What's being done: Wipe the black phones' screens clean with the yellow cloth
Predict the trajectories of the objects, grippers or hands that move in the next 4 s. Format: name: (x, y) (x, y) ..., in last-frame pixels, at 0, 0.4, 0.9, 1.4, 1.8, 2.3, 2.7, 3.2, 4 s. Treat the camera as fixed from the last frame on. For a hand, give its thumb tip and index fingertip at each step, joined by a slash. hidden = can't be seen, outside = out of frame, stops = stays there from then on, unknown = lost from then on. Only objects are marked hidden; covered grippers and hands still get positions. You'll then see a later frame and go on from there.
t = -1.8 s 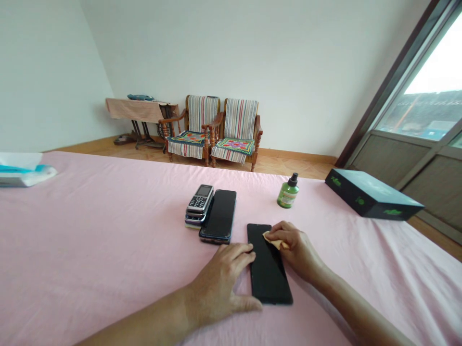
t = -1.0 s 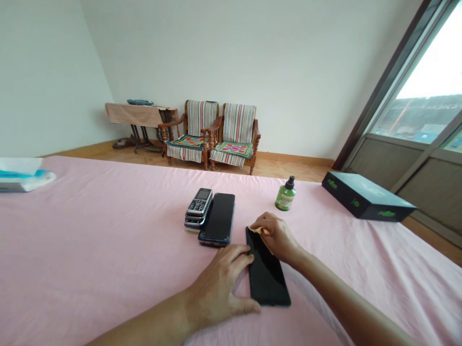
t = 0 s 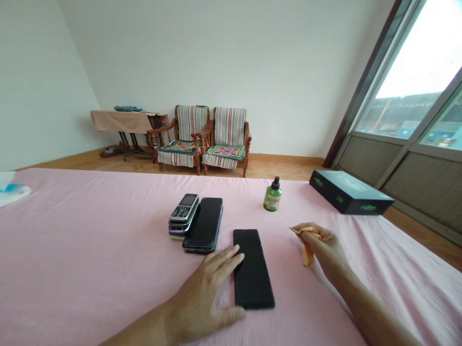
yellow cloth: (308, 243) (310, 242) (322, 234) (308, 232) (309, 229) (312, 227) (311, 228) stops
black smartphone: (252, 266) (254, 266) (288, 254) (298, 246) (301, 238) stops
green spray bottle: (273, 196) (273, 196) (273, 196) (273, 196) (273, 196) (273, 196) (269, 192) (245, 183) (245, 185)
left hand: (244, 320)/(244, 259) (248, 317)/(245, 260) (288, 302)/(279, 250) (305, 286)/(297, 250) (311, 273)/(307, 247) (283, 225)/(277, 205) (270, 191)/(265, 188) (247, 181)/(240, 178) (311, 275)/(293, 226)
right hand: (299, 234)/(294, 232) (303, 230)/(298, 226) (318, 222)/(313, 217) (302, 236)/(295, 237) (306, 232)/(298, 230) (308, 227)/(301, 226) (306, 226)/(299, 226) (307, 228)/(299, 227) (305, 231)/(299, 229)

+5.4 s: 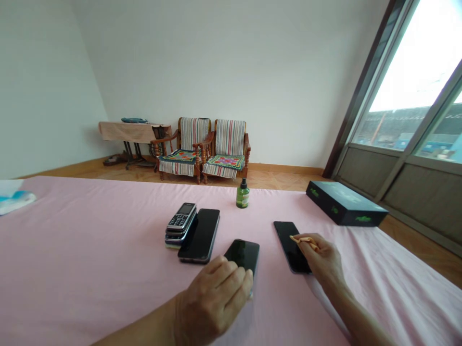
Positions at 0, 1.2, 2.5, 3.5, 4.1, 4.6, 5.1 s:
yellow cloth: (305, 241) (260, 251) (245, 254) (242, 253) (270, 246) (265, 258) (278, 287)
black smartphone: (238, 268) (248, 285) stops
left hand: (245, 287)/(255, 277) outside/(251, 301) outside/(251, 301) stops
right hand: (300, 240)/(295, 238) (255, 246)/(246, 248) (253, 254)/(237, 253) (251, 252)/(235, 255) (271, 245)/(257, 242) (271, 260)/(258, 265) (285, 285)/(275, 292)

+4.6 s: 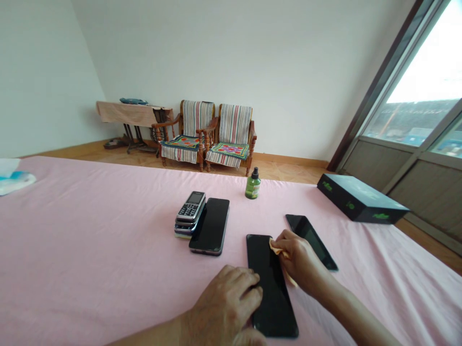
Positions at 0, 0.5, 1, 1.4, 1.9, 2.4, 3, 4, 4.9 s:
yellow cloth: (279, 252) (295, 283) (308, 306) (319, 339) (269, 239) (253, 243) (260, 270) (270, 322) (285, 311)
left hand: outside/(267, 294) outside/(269, 294) outside/(266, 294) outside/(266, 291) outside/(268, 292) outside/(268, 292) outside/(259, 291) outside/(261, 267) outside/(264, 270)
right hand: (286, 254)/(272, 259) (303, 281)/(293, 288) (314, 305)/(305, 325) (324, 338)/outside (271, 242)/(257, 237) (261, 243)/(244, 248) (266, 269)/(249, 277) (268, 323)/(254, 335) (287, 317)/(267, 331)

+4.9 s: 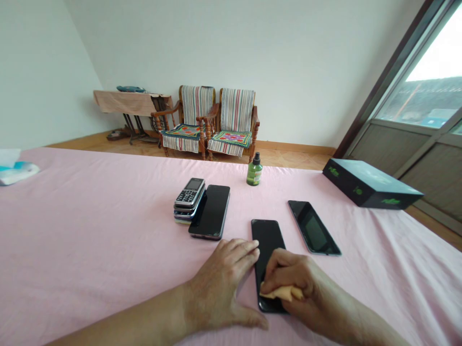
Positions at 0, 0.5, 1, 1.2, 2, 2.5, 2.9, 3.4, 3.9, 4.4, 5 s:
yellow cloth: (284, 293) (294, 317) (284, 313) (296, 314) (290, 312) (320, 276) (305, 253) (264, 225) (260, 239) (266, 263) (279, 308)
right hand: (285, 298)/(264, 312) (291, 318)/outside (279, 315)/(267, 337) (292, 316)/(290, 345) (292, 313)/(281, 338) (320, 278)/(312, 293) (299, 251)/(285, 251) (266, 225)/(255, 223) (268, 239)/(249, 243) (274, 264)/(256, 273) (280, 305)/(261, 329)

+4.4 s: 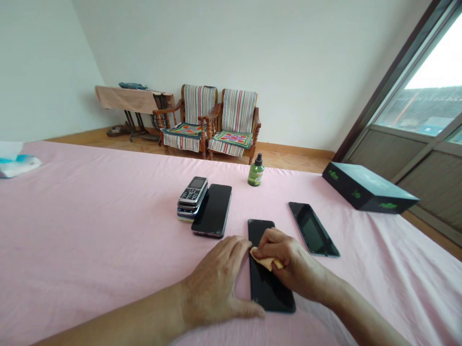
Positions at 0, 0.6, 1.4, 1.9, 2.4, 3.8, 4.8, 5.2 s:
yellow cloth: (266, 261) (280, 304) (272, 233) (278, 253) (279, 283) (285, 250) (291, 318) (265, 297)
right hand: (274, 263)/(257, 270) (280, 301)/(263, 323) (280, 235)/(259, 228) (283, 251)/(267, 259) (286, 282)/(278, 303) (286, 248)/(279, 259) (299, 311)/(280, 331) (268, 296)/(254, 317)

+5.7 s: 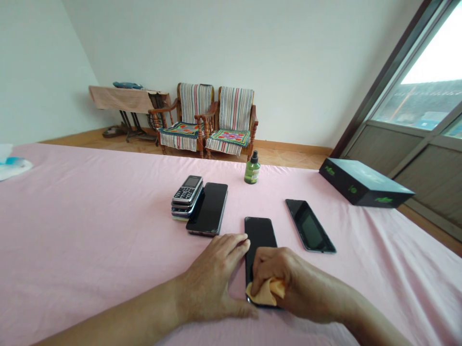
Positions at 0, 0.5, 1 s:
yellow cloth: (267, 292) (286, 301) (290, 253)
right hand: (277, 294)/(258, 313) (295, 297)/(278, 320) (290, 256)/(278, 261)

